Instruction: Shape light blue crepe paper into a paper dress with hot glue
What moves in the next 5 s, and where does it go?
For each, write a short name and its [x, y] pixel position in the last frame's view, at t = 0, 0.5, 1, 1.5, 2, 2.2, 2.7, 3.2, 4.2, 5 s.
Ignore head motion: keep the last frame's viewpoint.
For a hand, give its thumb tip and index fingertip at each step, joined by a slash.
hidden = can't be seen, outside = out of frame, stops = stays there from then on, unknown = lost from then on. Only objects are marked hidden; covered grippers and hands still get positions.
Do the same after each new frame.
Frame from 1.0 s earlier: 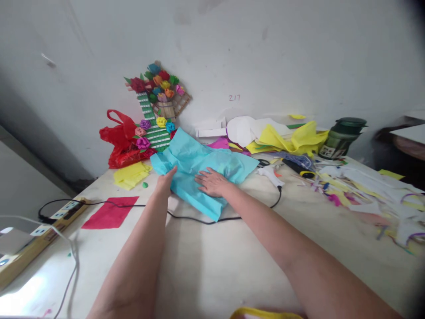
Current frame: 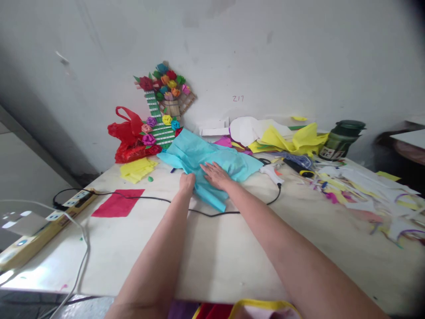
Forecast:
black-handled scissors: [266, 161] [266, 161] [266, 161] [266, 161] [266, 161] [266, 161] [266, 161] [266, 161] hidden [244, 150]
right hand: [204, 176]/[200, 167] [213, 167]/[206, 160] [214, 180]/[208, 171] [215, 178]/[207, 172] [215, 178]/[208, 171] [214, 178]/[208, 171] [211, 178]/[207, 171] [212, 176]/[208, 164] [254, 153]/[256, 153] [242, 150]/[241, 149]

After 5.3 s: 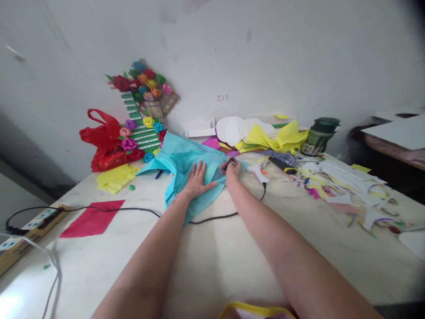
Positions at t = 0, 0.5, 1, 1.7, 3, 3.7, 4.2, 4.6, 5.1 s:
black-handled scissors: [231, 161] [229, 160] [228, 158] [227, 159] [215, 177] [213, 178] [214, 179] [219, 183] [235, 192]
left hand: [215, 185]/[203, 164] [197, 172]/[188, 167] [193, 173]/[189, 167] [211, 183]/[197, 174] [203, 189]/[193, 177] [210, 196]/[198, 184] [210, 200]/[203, 185] [205, 203]/[204, 197] [201, 200]/[203, 198]
right hand: [231, 158]/[231, 157] [226, 159]/[228, 158] [223, 159]/[226, 159] [223, 160]/[226, 159] [212, 182]/[213, 180] [210, 181]/[211, 180] [210, 183]/[211, 179] [212, 184]/[214, 181] [235, 188]/[237, 197]

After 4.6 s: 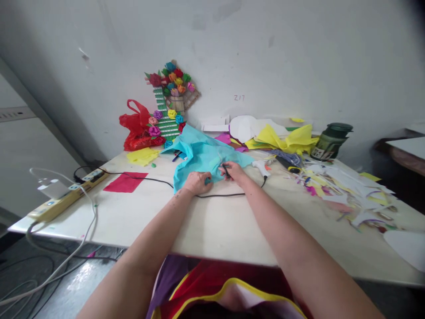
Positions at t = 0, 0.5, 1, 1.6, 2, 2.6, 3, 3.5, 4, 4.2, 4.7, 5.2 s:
black-handled scissors: [224, 167] [236, 174] [235, 179] [223, 179] [224, 179] [223, 179] [220, 179] [220, 180] [218, 179] stops
left hand: [211, 183]/[210, 179] [208, 180]/[210, 180] [208, 174]/[208, 176] [210, 176]/[208, 177] [210, 176]/[208, 178] [209, 176]/[208, 177] [209, 176]/[208, 177] [209, 177]/[209, 178] [208, 177]/[209, 178] [208, 178]/[209, 178] [207, 178]/[207, 179] [203, 173]/[200, 167]
right hand: [219, 168]/[221, 167] [237, 172]/[237, 180] [235, 174]/[237, 185] [220, 173]/[225, 184] [219, 178]/[225, 184] [217, 175]/[223, 183] [215, 176]/[220, 184] [214, 176]/[219, 186] [210, 176]/[218, 184] [211, 177]/[217, 184] [207, 173]/[215, 181] [207, 178]/[216, 181]

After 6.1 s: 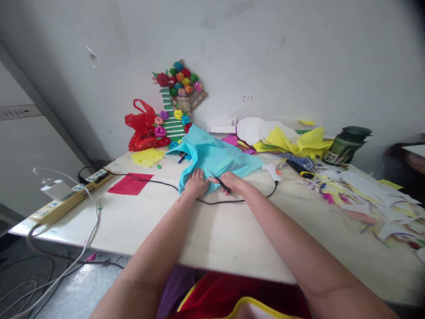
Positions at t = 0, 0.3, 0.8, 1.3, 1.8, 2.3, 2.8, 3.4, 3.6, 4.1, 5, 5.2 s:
black-handled scissors: [218, 182] [217, 183] [211, 181] [214, 182] [234, 159] [220, 165] [221, 165] [218, 170] [219, 175] [218, 177] [221, 177] [217, 178]
left hand: [210, 178]/[202, 171] [209, 177]/[202, 171] [207, 180]/[202, 171] [209, 179]/[202, 171] [212, 178]/[210, 171] [217, 179]/[215, 172] [217, 179]/[215, 172] [214, 179]/[208, 170] [208, 171]/[207, 168] [206, 170]/[209, 166] [209, 176]/[206, 165] [209, 176]/[206, 164]
right hand: [208, 178]/[218, 185] [207, 183]/[218, 186] [204, 181]/[215, 188] [205, 181]/[217, 185] [229, 167]/[235, 166] [221, 171]/[223, 164] [224, 171]/[224, 165] [215, 175]/[220, 174] [216, 178]/[222, 181] [215, 181]/[221, 179] [212, 175]/[219, 185] [209, 173]/[216, 183]

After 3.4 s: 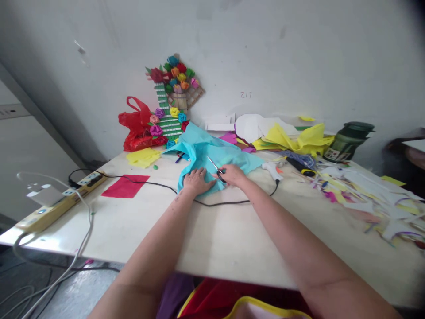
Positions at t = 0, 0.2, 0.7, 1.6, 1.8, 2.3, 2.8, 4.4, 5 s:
black-handled scissors: [217, 170] [218, 175] [217, 177] [221, 178] [216, 179] [207, 178] [205, 179] [199, 169] [199, 167]
left hand: [212, 179]/[207, 170] [207, 171]/[205, 168] [204, 170]/[207, 166] [208, 176]/[205, 165] [207, 176]/[204, 164] [204, 177]/[198, 160] [203, 177]/[199, 160] [198, 168]/[200, 163] [197, 168]/[201, 166]
right hand: [214, 175]/[219, 174] [215, 179]/[221, 181] [214, 181]/[220, 179] [211, 176]/[219, 186] [208, 173]/[215, 184] [197, 172]/[206, 182] [195, 173]/[203, 182] [191, 160]/[197, 172] [192, 158]/[196, 170]

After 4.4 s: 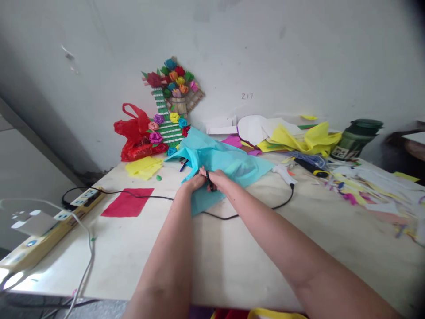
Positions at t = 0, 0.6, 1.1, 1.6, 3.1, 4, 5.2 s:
light blue crepe paper sheet: [214, 165] [214, 164] [213, 164] [214, 165] [206, 174] [208, 177] [206, 177]
black-handled scissors: [208, 177] [206, 175] [212, 177] [249, 158] [258, 168] stops
left hand: [206, 176]/[207, 170] [206, 176]/[208, 173] [203, 172]/[203, 168] [206, 180]/[208, 170] [184, 164]/[177, 158] [212, 160]/[212, 155] [205, 165]/[206, 160]
right hand: [199, 169]/[206, 180] [200, 166]/[204, 178] [202, 166]/[208, 178] [244, 158]/[251, 159] [216, 166]/[216, 157] [216, 168]/[214, 162] [216, 170]/[214, 163]

